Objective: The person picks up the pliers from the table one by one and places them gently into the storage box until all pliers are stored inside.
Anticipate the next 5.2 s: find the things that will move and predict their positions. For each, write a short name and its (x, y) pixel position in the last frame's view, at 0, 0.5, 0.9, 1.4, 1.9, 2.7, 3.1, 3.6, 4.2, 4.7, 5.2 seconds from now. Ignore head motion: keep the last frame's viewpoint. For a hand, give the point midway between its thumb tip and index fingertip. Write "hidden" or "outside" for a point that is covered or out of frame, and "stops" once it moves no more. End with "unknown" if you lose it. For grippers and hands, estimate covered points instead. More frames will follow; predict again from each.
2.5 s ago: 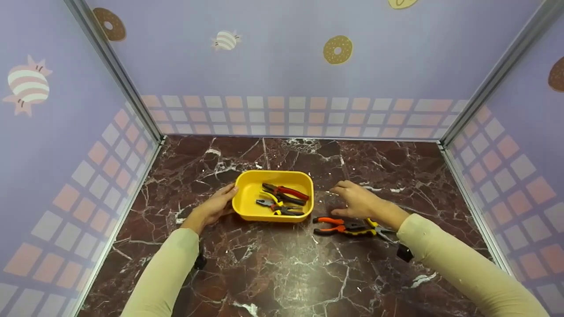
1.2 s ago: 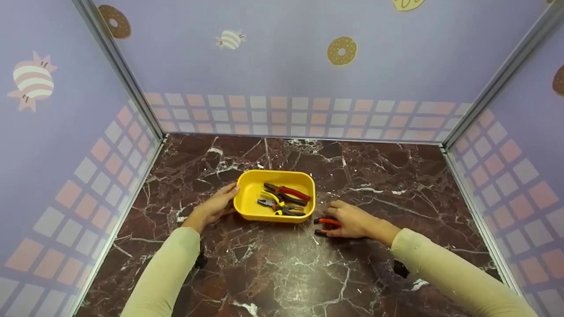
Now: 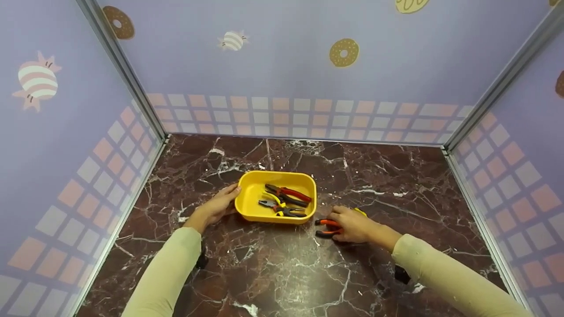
orange and black pliers: (333, 227) (334, 226) (334, 224) (337, 217) (337, 209) (334, 200) (328, 197) (319, 195) (314, 195) (310, 194) (304, 193)
right hand: (327, 226) (328, 225) (329, 222) (332, 217) (332, 209) (327, 198) (317, 196) (309, 196) (308, 195) (305, 195) (301, 193)

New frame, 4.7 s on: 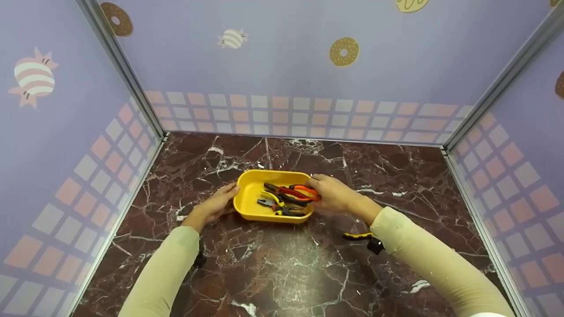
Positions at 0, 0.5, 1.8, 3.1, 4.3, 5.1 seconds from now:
orange and black pliers: (309, 193) (303, 192) (291, 193) (281, 194) stops
right hand: (304, 194) (300, 193) (287, 192) (277, 192) (274, 195) (279, 195)

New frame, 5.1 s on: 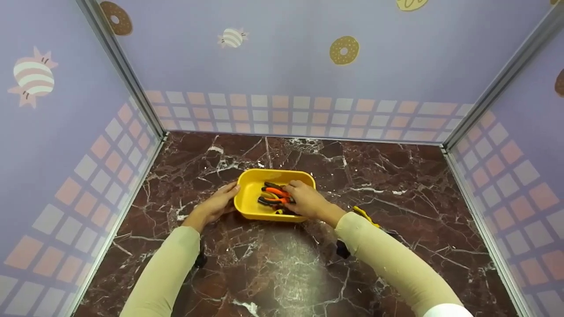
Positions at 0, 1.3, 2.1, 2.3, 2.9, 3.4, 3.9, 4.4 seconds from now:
right hand: (280, 194) (308, 192) (335, 191) (339, 191) (346, 199) (350, 207) (350, 213) (353, 218)

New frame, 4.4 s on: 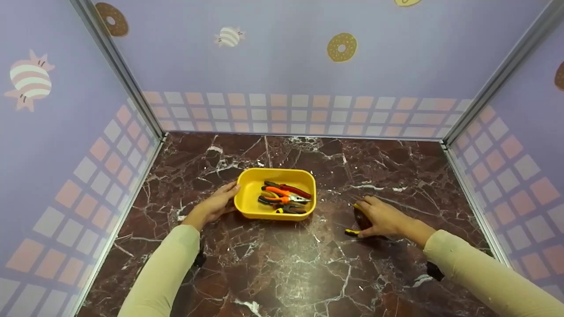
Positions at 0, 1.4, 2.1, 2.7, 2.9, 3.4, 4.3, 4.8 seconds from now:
yellow and black long-nose pliers: (366, 224) (364, 221) (363, 220) (357, 214) (354, 207) (351, 201) (344, 194) (336, 186)
right hand: (353, 215) (357, 218) (358, 219) (355, 211) (353, 206) (347, 200) (339, 194) (330, 185)

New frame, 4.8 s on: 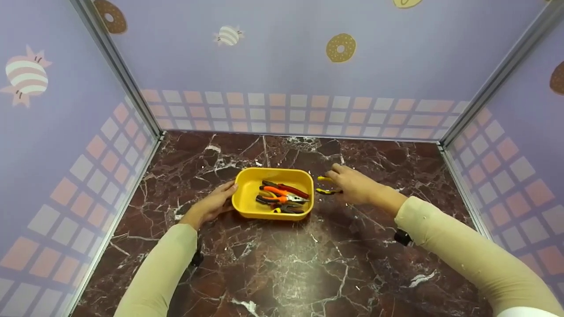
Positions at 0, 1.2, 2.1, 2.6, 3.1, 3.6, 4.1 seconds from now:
yellow and black long-nose pliers: (334, 186) (304, 183) (276, 186) (270, 193) (270, 195) (270, 197) (269, 200)
right hand: (328, 185) (296, 182) (276, 188) (268, 189) (268, 193) (267, 195) (265, 198)

